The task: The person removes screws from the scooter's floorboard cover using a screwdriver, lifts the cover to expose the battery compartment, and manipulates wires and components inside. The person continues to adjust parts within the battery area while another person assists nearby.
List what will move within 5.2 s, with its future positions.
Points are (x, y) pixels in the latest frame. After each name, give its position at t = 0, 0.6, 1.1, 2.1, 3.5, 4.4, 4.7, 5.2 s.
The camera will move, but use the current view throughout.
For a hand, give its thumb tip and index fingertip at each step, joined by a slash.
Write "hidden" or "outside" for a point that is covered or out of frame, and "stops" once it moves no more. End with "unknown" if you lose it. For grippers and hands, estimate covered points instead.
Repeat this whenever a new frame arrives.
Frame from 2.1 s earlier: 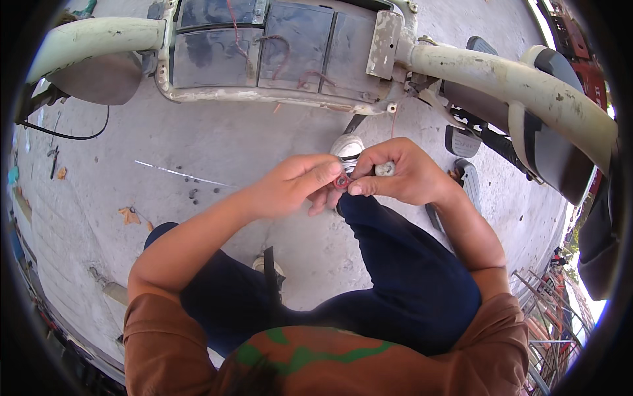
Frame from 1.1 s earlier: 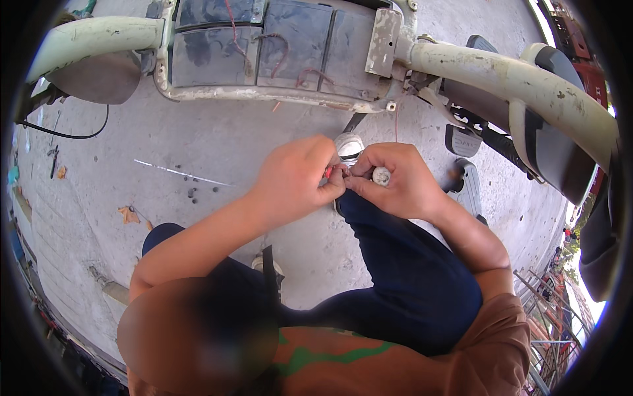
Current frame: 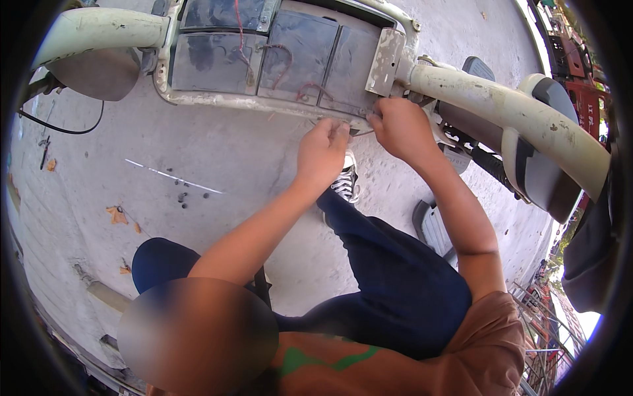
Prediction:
screwdriver with cream handle: hidden hidden hidden (407, 121) (355, 165) (312, 131) (312, 129) (313, 124)
left hand: (344, 127)/(344, 130) (349, 120)/(352, 115) (353, 116)/(352, 103) (357, 136)/(359, 135) (359, 153)/(352, 160) (304, 144)/(297, 132) (305, 141)/(286, 141) (306, 136)/(278, 136)
right hand: (372, 118)/(382, 118) (369, 125)/(379, 122) (376, 118)/(389, 115) (387, 109)/(393, 107) (346, 190)/(342, 196) (333, 121)/(318, 135) (327, 119)/(310, 136) (329, 116)/(310, 129)

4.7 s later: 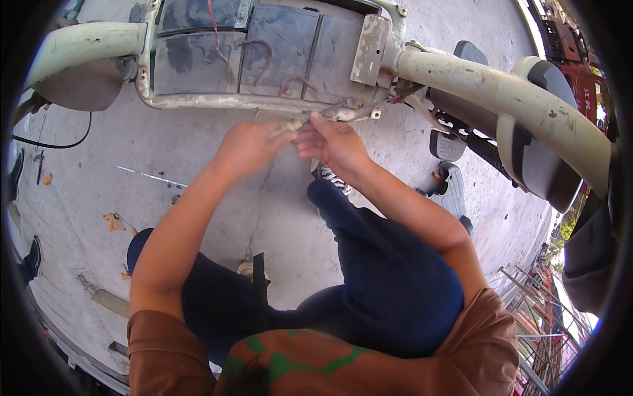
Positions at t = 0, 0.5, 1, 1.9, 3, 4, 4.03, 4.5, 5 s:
screwdriver with cream handle: (300, 123) (300, 117) (299, 126) (300, 121) (296, 129) (293, 132) (293, 133) (293, 140) (293, 134)
left hand: (293, 136)/(274, 136) (293, 130)/(265, 132) (298, 136)/(261, 150) (302, 133)/(264, 137) (272, 123)/(256, 140) (267, 126)/(254, 143) (267, 127)/(254, 144) (268, 134)/(257, 156) (266, 129)/(257, 149)
right hand: (314, 111)/(299, 130) (316, 109)/(298, 123) (321, 111)/(301, 131) (319, 108)/(295, 128) (305, 117)/(283, 132) (299, 120)/(283, 138) (300, 120)/(285, 138) (297, 126)/(288, 146) (299, 120)/(287, 140)

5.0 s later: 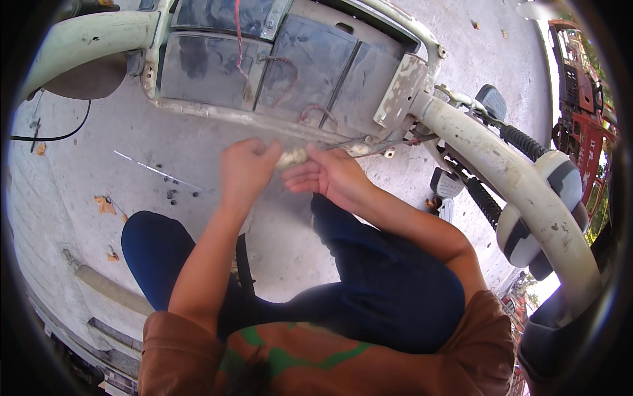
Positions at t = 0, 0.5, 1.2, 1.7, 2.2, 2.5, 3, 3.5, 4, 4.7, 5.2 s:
screwdriver with cream handle: (302, 154) (304, 152) (377, 178) (400, 174) (387, 137) (388, 140) (400, 135) (400, 136) (398, 135) (378, 145) (403, 208)
thin red wire with red terminal: (365, 155) (365, 155) (369, 166) (360, 161) (359, 163) (360, 163) (350, 160) stops
left hand: (274, 144)/(262, 161) (271, 140)/(263, 154) (349, 162)/(343, 172) (351, 170)/(351, 160) (356, 163)/(358, 154) (355, 164)/(357, 157) (358, 151)/(356, 145) (363, 137)/(349, 139) (362, 138)/(347, 140) (261, 145)/(254, 145) (256, 115)/(257, 114)
right hand: (310, 143)/(295, 159) (315, 140)/(302, 159) (360, 170)/(351, 181) (386, 172)/(388, 161) (376, 148)/(389, 140) (377, 149)/(394, 149) (379, 144)/(397, 136) (379, 142)/(394, 132) (377, 141)/(392, 136) (379, 166)/(386, 139) (409, 240)/(410, 200)

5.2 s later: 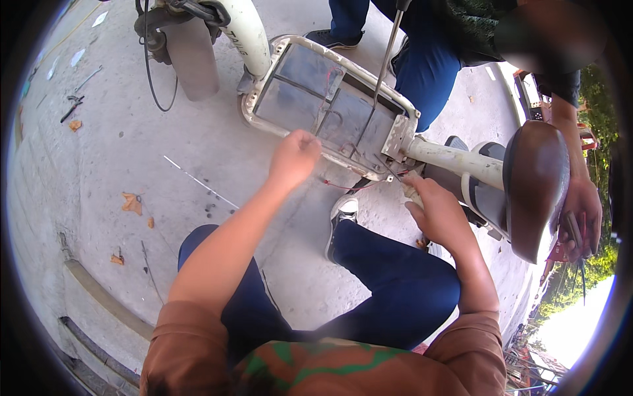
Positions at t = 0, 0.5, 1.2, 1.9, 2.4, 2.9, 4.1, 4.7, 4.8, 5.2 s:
screwdriver with cream handle: (405, 185) (363, 211) (397, 191) (451, 184) (396, 173) (349, 226) (348, 244) (334, 251) stops
left hand: (314, 143)/(312, 144) (304, 118)/(307, 113) (288, 102)/(295, 104) (300, 114)/(306, 117) (299, 152)/(296, 152) (346, 146)/(345, 138) (314, 191)/(314, 182) (279, 190)/(279, 190) (279, 186)/(278, 186) (273, 182)/(276, 178)
right hand: (411, 205)/(407, 180) (379, 243)/(367, 214) (408, 220)/(402, 188) (464, 213)/(463, 192) (410, 186)/(406, 174) (371, 230)/(367, 227) (369, 249)/(366, 245) (355, 249)/(352, 246) stops

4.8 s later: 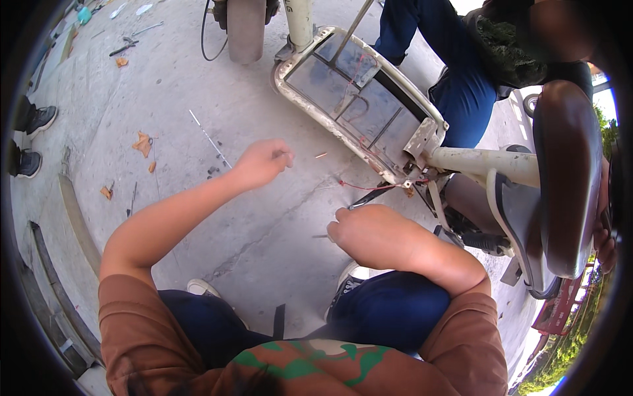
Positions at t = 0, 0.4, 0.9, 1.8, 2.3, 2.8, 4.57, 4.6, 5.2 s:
screwdriver with cream handle: (327, 237) (326, 239) (324, 238) (326, 235) (321, 237) (317, 242) (307, 199) (307, 201) (304, 210)
left hand: (289, 157)/(288, 160) (284, 153)/(288, 152) (289, 160)/(291, 160) (211, 156)/(223, 145) (214, 157)/(216, 154) (217, 170)/(216, 165) (305, 188)/(299, 194) (305, 189)/(299, 196) (305, 193)/(309, 206)
right hand: (352, 240)/(349, 236) (349, 242)/(346, 239) (346, 240)/(343, 236) (347, 238)/(339, 233) (344, 239)/(337, 234) (337, 243)/(332, 238) (323, 208)/(320, 195) (323, 208)/(319, 195) (320, 215)/(313, 204)

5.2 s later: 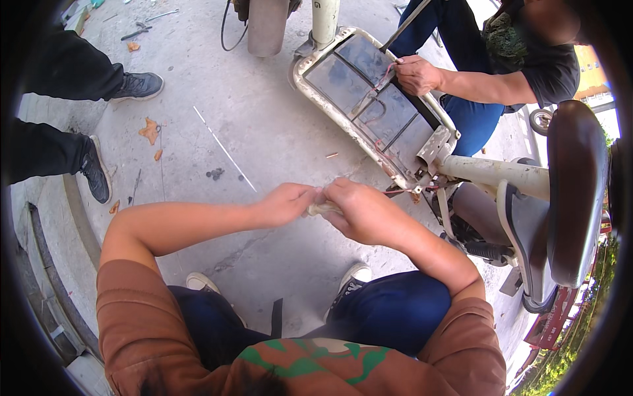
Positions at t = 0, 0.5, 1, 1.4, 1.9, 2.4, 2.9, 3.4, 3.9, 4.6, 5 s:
left hand: (317, 192)/(320, 205) (310, 199)/(316, 214) (312, 198)/(313, 215) (315, 197)/(314, 215) (317, 197)/(314, 217) (319, 198)/(316, 216) (323, 198)/(318, 217) (325, 196)/(321, 213) (330, 198)/(326, 212) stops

